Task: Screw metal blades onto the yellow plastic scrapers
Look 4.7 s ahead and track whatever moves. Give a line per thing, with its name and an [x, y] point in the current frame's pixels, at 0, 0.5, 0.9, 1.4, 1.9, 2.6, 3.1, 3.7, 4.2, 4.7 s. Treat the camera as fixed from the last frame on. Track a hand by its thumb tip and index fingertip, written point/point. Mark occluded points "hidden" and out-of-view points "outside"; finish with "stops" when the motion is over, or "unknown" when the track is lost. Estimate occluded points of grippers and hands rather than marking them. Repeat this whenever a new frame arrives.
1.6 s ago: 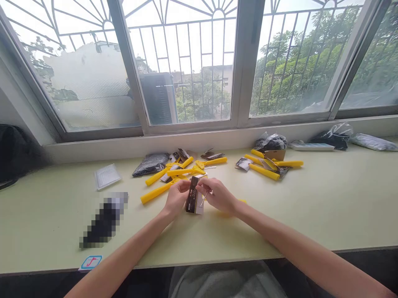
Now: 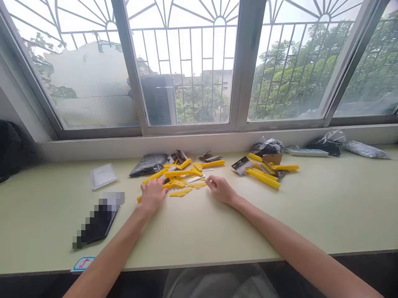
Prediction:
yellow plastic scraper handle: [157, 191] [168, 166] [226, 186] [235, 187] [229, 187] [231, 186] [215, 188] [215, 182] stops
metal scraper blade: hidden hidden hidden hidden hidden [196, 161] [196, 177] [200, 182] hidden hidden
small screwdriver: hidden [221, 173] hidden hidden hidden hidden hidden hidden [218, 190] [218, 193]
left hand: [166, 188]/[165, 185] [169, 169]/[170, 171] [226, 176]/[218, 175] [197, 185]/[195, 184] [196, 177]/[195, 179] [197, 167]/[196, 170] [199, 180]/[196, 180] [201, 183]/[200, 187] stops
right hand: [207, 182]/[209, 187] [212, 172]/[213, 179] [214, 170]/[214, 172] [224, 170]/[225, 173] [218, 172]/[218, 180] [215, 174]/[214, 179] [205, 192]/[206, 181] [208, 183]/[212, 184] [217, 181]/[211, 182] [215, 182]/[211, 182]

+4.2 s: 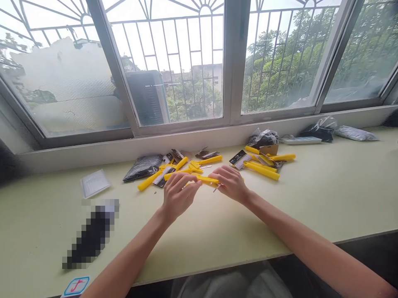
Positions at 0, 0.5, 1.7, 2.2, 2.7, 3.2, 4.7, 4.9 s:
yellow plastic scraper handle: [212, 180] [213, 181] [212, 183] [221, 193] [233, 202] [226, 198] [230, 198] [230, 197]
metal scraper blade: hidden hidden [206, 176] [204, 193] [207, 199] [204, 198] stops
yellow plastic clamp plate: [196, 184] [196, 184] [196, 184] [196, 184] [196, 184] [194, 184] [220, 169] [219, 173]
small screwdriver: [217, 188] [218, 191] hidden [216, 190] [224, 174] hidden hidden hidden
left hand: [198, 183]/[199, 188] [198, 182]/[199, 186] [206, 186]/[201, 184] [209, 189]/[212, 193] [213, 199]/[215, 203] [210, 198]/[212, 200] stops
right hand: [215, 179]/[209, 180] [213, 179]/[209, 181] [209, 179]/[220, 188] [206, 188]/[223, 195] [215, 176]/[219, 179] [202, 185]/[199, 185] [219, 160]/[222, 165] [213, 173]/[213, 175]

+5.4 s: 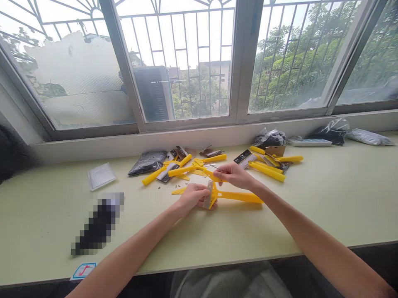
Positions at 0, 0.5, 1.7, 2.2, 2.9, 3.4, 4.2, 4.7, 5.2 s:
metal scraper blade: [208, 194] [208, 197] [209, 195] [207, 194] [207, 196] [207, 198] [207, 194] [209, 188] [219, 205]
yellow plastic clamp plate: [212, 175] [212, 182] [216, 189] [211, 195] [211, 195] [212, 196] [212, 195] [212, 195] [223, 206]
small screwdriver: [219, 169] [222, 169] [226, 168] [217, 179] [214, 184] [214, 183] [215, 180] [216, 179] [225, 170]
left hand: [213, 193]/[216, 197] [214, 191]/[215, 197] [215, 191]/[217, 196] [216, 191]/[217, 197] [216, 192]/[217, 197] [214, 191]/[216, 195] [214, 190]/[218, 193] [220, 197]/[219, 198] [219, 199]/[221, 201]
right hand: [213, 175]/[217, 184] [215, 177]/[214, 180] [218, 177]/[221, 180] [211, 184]/[214, 184] [209, 185]/[210, 183] [211, 186]/[214, 184] [213, 185]/[208, 179] [213, 187]/[209, 176] [221, 169]/[222, 179]

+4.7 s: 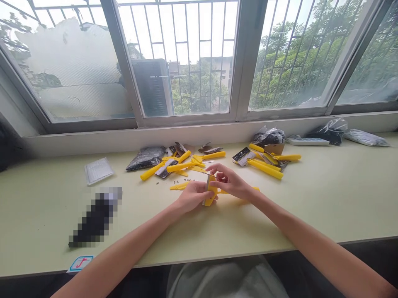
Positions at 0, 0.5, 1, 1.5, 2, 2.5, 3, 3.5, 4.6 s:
yellow plastic scraper handle: [226, 192] [231, 190] [239, 201] [241, 203] [240, 203] [240, 203] [238, 194] stops
metal scraper blade: [207, 184] [217, 200] [228, 220] [233, 222] [234, 223] [234, 224] [231, 216] stops
yellow plastic clamp plate: [211, 190] [221, 201] [231, 213] [235, 215] [235, 216] [235, 217] [232, 210] stops
small screwdriver: [215, 175] [224, 167] [226, 168] [226, 168] [217, 177] [215, 177] [269, 190] [259, 207] [261, 207]
left hand: [218, 193]/[217, 194] [217, 195]/[219, 197] [219, 208]/[223, 214] [225, 216]/[222, 219] [226, 217]/[222, 220] [226, 217]/[221, 219] [221, 211]/[217, 212] [221, 211]/[218, 211] [221, 210]/[227, 208]
right hand: [211, 183]/[207, 173] [220, 165]/[221, 175] [219, 166]/[220, 177] [219, 166]/[219, 174] [213, 179]/[207, 180] [211, 177]/[207, 178] [261, 194]/[252, 191] [256, 209]/[249, 208] [259, 209]/[251, 209]

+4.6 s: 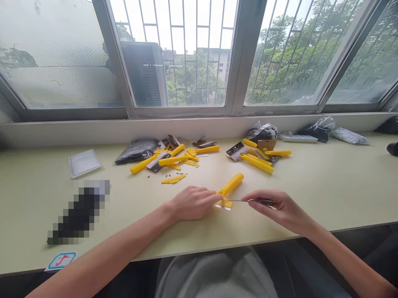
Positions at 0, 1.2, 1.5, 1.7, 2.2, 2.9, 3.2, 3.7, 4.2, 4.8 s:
yellow plastic scraper handle: [229, 187] [228, 190] [226, 192] [225, 194] [225, 193] [222, 180] [221, 180] [218, 181] [216, 181] [215, 183]
metal scraper blade: [223, 207] [228, 212] [229, 211] [229, 210] [229, 211] [206, 186] [197, 177] stops
yellow plastic clamp plate: [225, 203] [228, 207] [228, 205] [228, 205] [229, 205] [209, 187] [201, 180] stops
small screwdriver: [252, 200] [230, 164] [213, 156] [202, 169] [198, 171] [221, 150] [234, 165] [225, 175] [222, 179] [216, 174]
right hand: [250, 203]/[242, 202] [231, 164]/[227, 163] [210, 157]/[207, 159] [201, 170]/[197, 172] [197, 171]/[191, 173] [220, 152]/[216, 152] [236, 164]/[231, 164] [223, 176]/[218, 174] [221, 181]/[216, 181] [206, 176]/[205, 177]

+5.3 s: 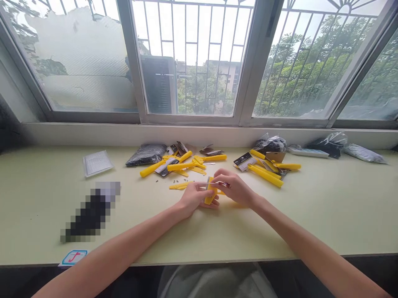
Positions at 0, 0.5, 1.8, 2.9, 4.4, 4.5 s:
yellow plastic scraper handle: [223, 193] [229, 193] [230, 195] [232, 198] [227, 194] [228, 195]
small screwdriver: [220, 184] [226, 172] [225, 175] [222, 172] [227, 177] [227, 177]
right hand: [215, 183]/[212, 187] [218, 177]/[219, 179] [213, 186]/[223, 187] [214, 190]/[221, 188] [230, 174]/[227, 176] [228, 174]/[225, 177]

